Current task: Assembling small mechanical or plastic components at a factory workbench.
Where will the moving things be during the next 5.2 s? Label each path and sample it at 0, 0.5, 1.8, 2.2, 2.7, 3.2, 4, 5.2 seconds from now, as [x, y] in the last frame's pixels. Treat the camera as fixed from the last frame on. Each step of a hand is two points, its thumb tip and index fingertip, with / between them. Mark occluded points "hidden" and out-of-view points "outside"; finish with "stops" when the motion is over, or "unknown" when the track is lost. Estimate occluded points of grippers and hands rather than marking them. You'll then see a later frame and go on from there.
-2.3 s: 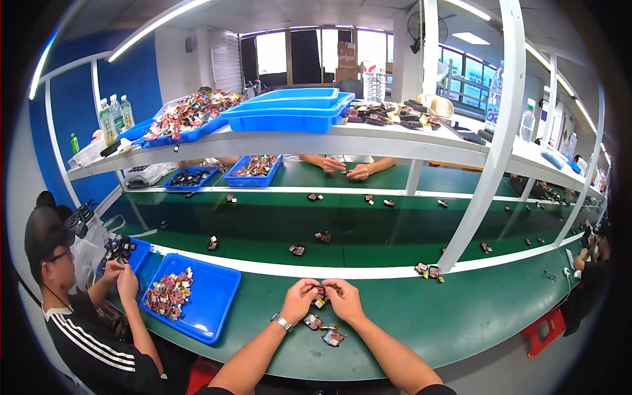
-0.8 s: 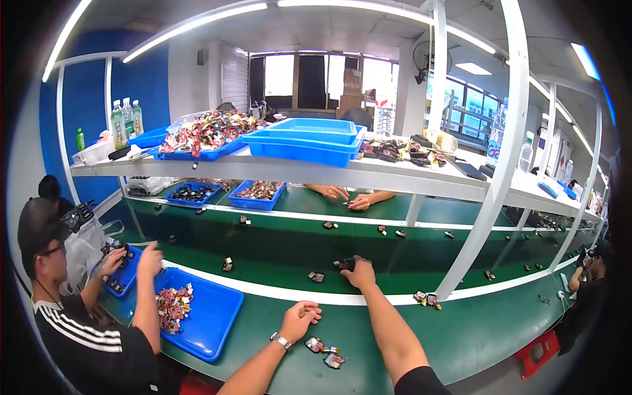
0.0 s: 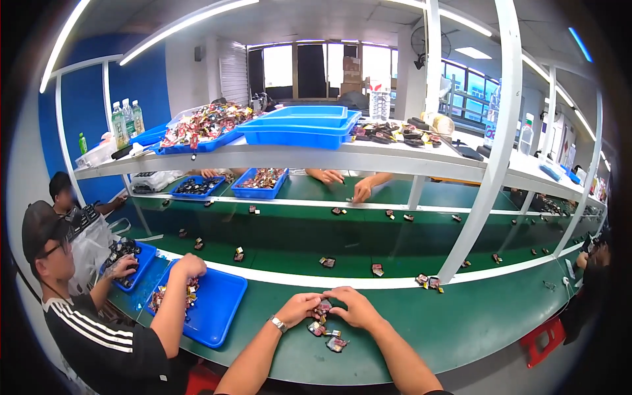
small black casing with circuit board: [324, 305] [325, 302] [327, 300] [328, 300] [330, 296] [331, 297] [327, 295] [359, 265]
right hand: [333, 311]/[327, 293] [328, 312]/[327, 305] [324, 308]/[323, 303] [324, 307]/[323, 301] [324, 306]/[322, 300] [325, 305]/[324, 298] [326, 302]/[326, 298] [407, 273]/[411, 269]

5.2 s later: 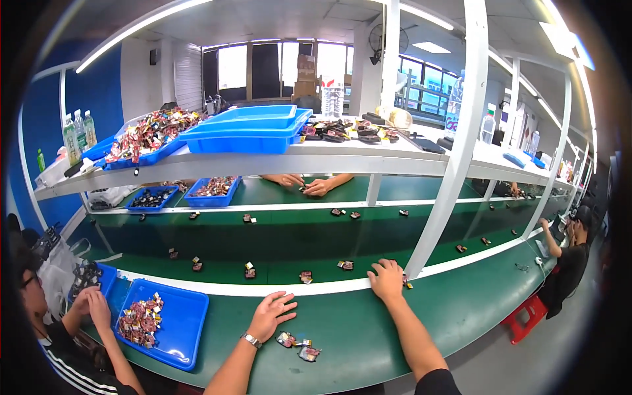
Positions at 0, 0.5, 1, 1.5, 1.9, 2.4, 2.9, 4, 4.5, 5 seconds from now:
small black casing with circuit board: [346, 265] [354, 266] [349, 274] [292, 323] [286, 324] [289, 317] [292, 317] [293, 315] [292, 314] [287, 316]
left hand: [281, 304]/[285, 293] [281, 305]/[285, 295] [283, 305]/[287, 297] [290, 312]/[297, 310] [291, 315]/[298, 307] [290, 316]/[294, 304] [290, 317]/[294, 306] [286, 312]/[288, 305] stops
right hand: [371, 271]/[376, 267] [347, 269]/[360, 256] [350, 272]/[352, 264] [301, 318]/[297, 304] [301, 321]/[295, 314] [298, 322]/[296, 318] [296, 322]/[294, 319] [290, 318]/[287, 311] [290, 315]/[287, 307] [291, 313]/[290, 308]

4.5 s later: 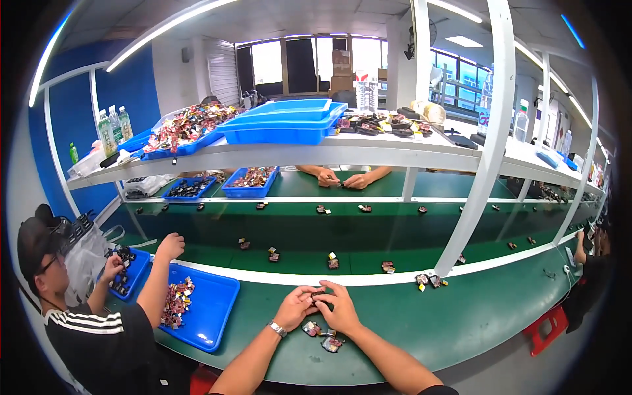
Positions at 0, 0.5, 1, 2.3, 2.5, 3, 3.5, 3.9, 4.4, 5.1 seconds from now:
small black casing with circuit board: [318, 298] [311, 299] [314, 297] [368, 262] stops
small black casing with circuit board: [333, 263] [333, 263] [333, 263] [346, 268] [307, 308] [315, 306] [309, 303] [309, 302] [317, 300] [324, 303]
left hand: [312, 298]/[314, 290] [312, 298]/[316, 290] [313, 298]/[317, 290] [313, 293]/[319, 285] [312, 293]/[324, 298] [314, 300]/[322, 291] [315, 300]/[320, 293] stops
right hand: [318, 304]/[316, 296] [320, 302]/[319, 297] [320, 300]/[320, 297] [348, 274]/[354, 265] [324, 313]/[316, 296] [329, 308]/[324, 294] [326, 304]/[320, 298] [326, 306]/[326, 301] stops

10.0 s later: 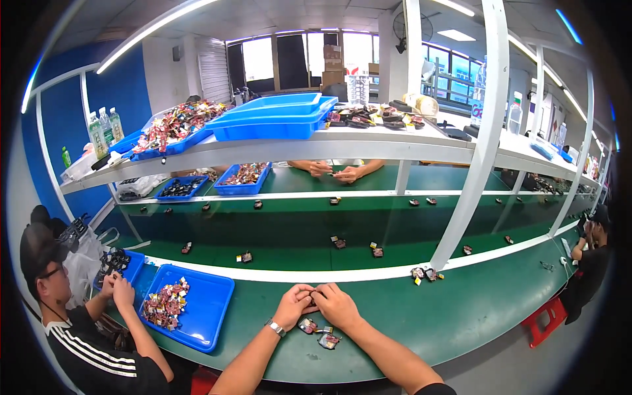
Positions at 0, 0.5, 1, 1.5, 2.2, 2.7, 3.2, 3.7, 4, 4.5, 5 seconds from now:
small black casing with circuit board: [313, 296] [315, 295] [316, 293] [327, 293] [325, 292] [360, 256] stops
small black casing with circuit board: [377, 251] [377, 251] [377, 251] [377, 251] [377, 251] [377, 251] [413, 246] [335, 299] [338, 301] [338, 301] hidden
small black casing with circuit board: [339, 243] [339, 243] [339, 243] [339, 243] [339, 243] [339, 243] [339, 243] [339, 243] [377, 240] [315, 288] [305, 301]
right hand: [319, 302]/[316, 296] [317, 300]/[316, 295] [316, 299]/[314, 294] [316, 299]/[317, 291] [316, 300]/[317, 296] [347, 265]/[352, 253] [410, 252]/[416, 246] [337, 307]/[336, 289] [377, 243]/[391, 233] [339, 293]/[337, 266] [324, 306]/[319, 297]

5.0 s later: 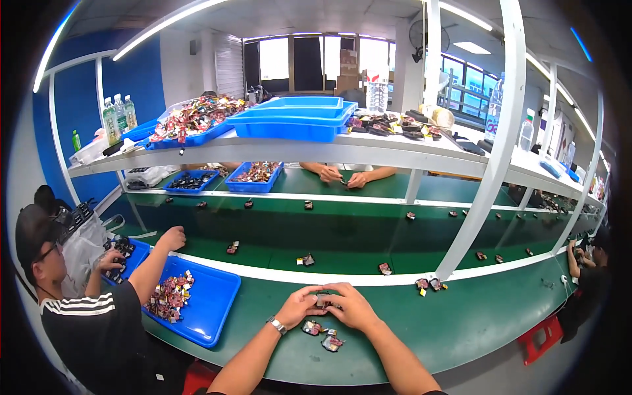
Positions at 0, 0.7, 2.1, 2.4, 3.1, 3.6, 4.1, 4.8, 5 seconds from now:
small black casing with circuit board: [323, 301] [324, 299] [329, 298] [327, 295] [324, 296] [324, 296] [324, 295] [382, 261] [385, 261]
small black casing with circuit board: [307, 261] [307, 261] [307, 261] [307, 261] [307, 261] [307, 261] [307, 261] [307, 261] [371, 257]
right hand: [329, 309]/[325, 300] [325, 309]/[324, 305] [323, 307]/[319, 300] [322, 304]/[318, 298] [324, 302]/[323, 297] [323, 302]/[321, 296] [324, 302]/[322, 296] [377, 263]/[381, 258] [366, 263]/[373, 251]

